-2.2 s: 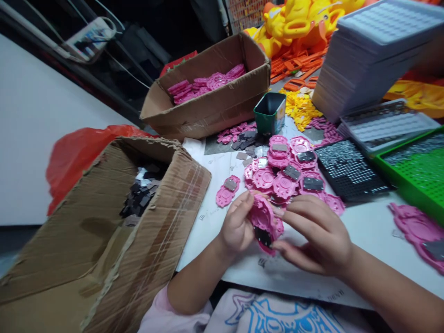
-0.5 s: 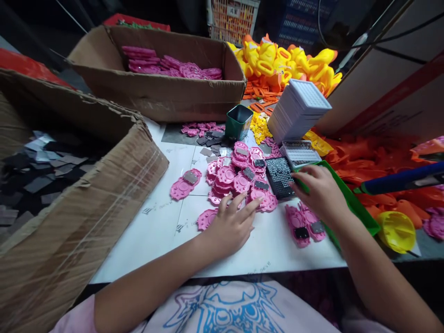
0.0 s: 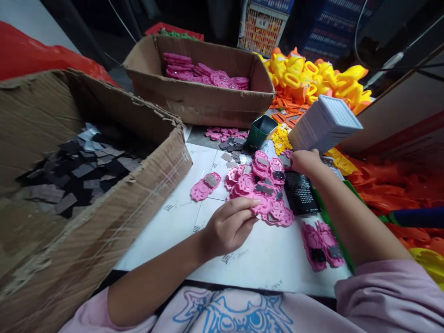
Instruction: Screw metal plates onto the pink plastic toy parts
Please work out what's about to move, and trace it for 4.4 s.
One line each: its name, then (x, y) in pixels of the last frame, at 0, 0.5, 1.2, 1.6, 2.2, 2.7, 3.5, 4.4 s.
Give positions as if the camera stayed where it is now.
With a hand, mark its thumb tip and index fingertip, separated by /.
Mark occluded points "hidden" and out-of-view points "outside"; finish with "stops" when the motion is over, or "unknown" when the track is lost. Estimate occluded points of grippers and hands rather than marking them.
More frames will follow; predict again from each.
pink toy shell with metal plate: (257, 203) (270, 215) (249, 210) (252, 221) (253, 223) (261, 222) (236, 216) (235, 217)
left hand: (252, 223)/(260, 220) (251, 224)/(237, 215) (249, 197)/(263, 202) (253, 206)/(264, 217) (259, 215)/(267, 222) (262, 228)/(255, 246) (234, 203)/(260, 201) (228, 208)/(258, 198)
right hand: (286, 165)/(295, 163) (288, 185)/(287, 179) (271, 206)/(272, 200) (268, 205)/(266, 201) (268, 210)/(266, 201) (268, 220)/(263, 217) (223, 145)/(218, 143) unknown

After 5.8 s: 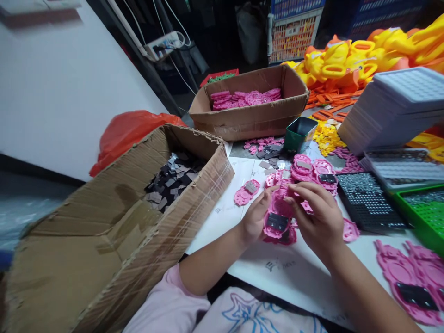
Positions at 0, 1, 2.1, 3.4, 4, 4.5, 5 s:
pink toy shell with metal plate: (279, 211) (273, 212) (262, 216) (271, 215) (266, 190) (381, 235) (416, 272)
left hand: (268, 191)/(282, 186) (273, 189)/(270, 198) (264, 188)/(270, 198) (280, 195)/(278, 197) (263, 179)/(271, 175) (302, 229)/(306, 203) (303, 226)/(310, 220)
right hand: (289, 201)/(289, 189) (283, 205)/(286, 196) (284, 218)/(289, 207) (301, 191)/(293, 189) (267, 207)/(274, 193) (378, 254)/(395, 220) (399, 277)/(428, 256)

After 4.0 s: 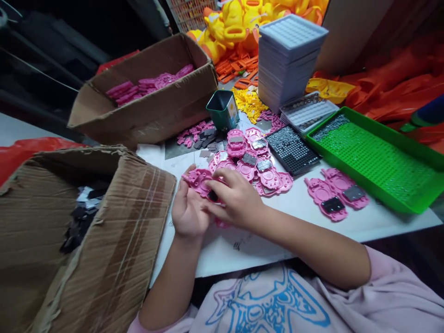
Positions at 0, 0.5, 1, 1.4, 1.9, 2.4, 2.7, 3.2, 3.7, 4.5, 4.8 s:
pink toy shell with metal plate: (203, 184) (290, 183) (324, 194) (314, 197) stops
pink toy shell with metal plate: hidden (222, 176) (226, 176) (224, 177) (209, 173) (194, 182) (201, 195) (219, 206) (229, 199) (226, 208) (225, 207)
small pink plastic piece: hidden hidden hidden hidden hidden hidden (220, 152) (230, 190) (238, 176) hidden hidden
left hand: (183, 178)/(196, 169) (240, 207)/(234, 182) (249, 200)/(253, 191) (224, 195)/(231, 186) (190, 182)/(185, 167) (168, 186)/(177, 174) (196, 206)/(180, 178) (208, 188)/(218, 176) (217, 185)/(217, 172) (219, 183)/(241, 191) (220, 185)/(240, 193)
right hand: (205, 203)/(208, 185) (291, 199)/(292, 166) (318, 202)/(330, 177) (276, 130)/(278, 127) (262, 126)/(273, 123) unknown

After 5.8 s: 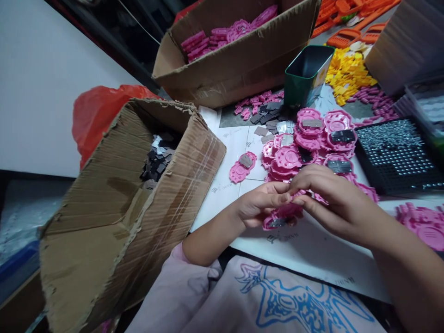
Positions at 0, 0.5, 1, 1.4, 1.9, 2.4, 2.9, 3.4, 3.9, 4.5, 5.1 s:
pink toy shell with metal plate: (283, 213) (272, 205) (254, 205) (258, 202) (244, 203) (248, 195) (262, 184) (285, 204) (282, 201) (280, 208) (259, 203)
left hand: (287, 199)/(303, 202) (266, 180)/(300, 191) (237, 177)/(281, 187) (244, 172)/(283, 184) (227, 175)/(269, 181) (229, 165)/(267, 168) (246, 155)/(276, 158) (281, 173)/(297, 177) (282, 184)/(295, 190) (283, 190)/(288, 192) (251, 181)/(263, 191)
right hand: (297, 200)/(294, 200) (312, 153)/(299, 152) (252, 128)/(246, 124) (247, 121)/(250, 117) (241, 130)/(246, 123) (236, 127)/(245, 122) (273, 161)/(270, 145) (296, 190)/(293, 180) (293, 198)/(291, 187) (289, 209)/(292, 198) (293, 220)/(294, 207)

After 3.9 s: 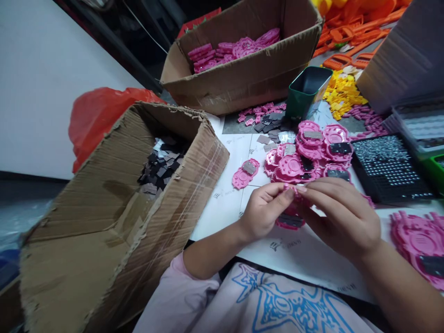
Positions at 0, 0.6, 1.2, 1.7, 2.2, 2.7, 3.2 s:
pink toy shell with metal plate: (291, 207) (288, 214) (267, 208) (227, 188) (227, 200) hidden hidden
left hand: (292, 190)/(302, 196) (294, 196)/(295, 198) (264, 187)/(273, 197) (236, 180)/(230, 171) (236, 214)/(238, 204) (242, 202)/(233, 186) (244, 190)/(238, 172)
right hand: (299, 204)/(301, 193) (297, 215)/(302, 204) (303, 225)/(304, 213) (293, 220)/(293, 206) (284, 226)/(281, 218) (286, 220)/(284, 214) (285, 225)/(283, 218)

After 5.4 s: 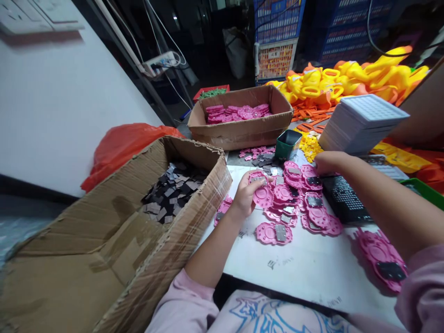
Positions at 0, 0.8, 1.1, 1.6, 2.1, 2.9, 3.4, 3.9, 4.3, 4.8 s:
pink toy shell with gray plate: (261, 190) (285, 192) (285, 193) (290, 199) (293, 202) (298, 209) (298, 210) (279, 199) (283, 200) (282, 196)
small pink plastic piece: hidden hidden hidden hidden hidden hidden hidden hidden (253, 153) (303, 188)
left hand: (265, 181)/(260, 173) (282, 191)/(269, 182) (282, 192)/(268, 183) (289, 204)/(281, 180) (293, 209)/(285, 188) (295, 222)/(289, 193) (303, 230)/(300, 212) (281, 216)/(279, 198) (284, 217)/(284, 198) (292, 202)/(281, 181)
right hand: (308, 162)/(318, 163) (310, 197)/(308, 195) (311, 194)/(306, 195) (305, 201)/(300, 195) (311, 202)/(308, 195) (317, 211)/(315, 204) (322, 205)/(305, 195) (247, 158)/(251, 157) (254, 159)/(251, 153) (307, 201)/(310, 191)

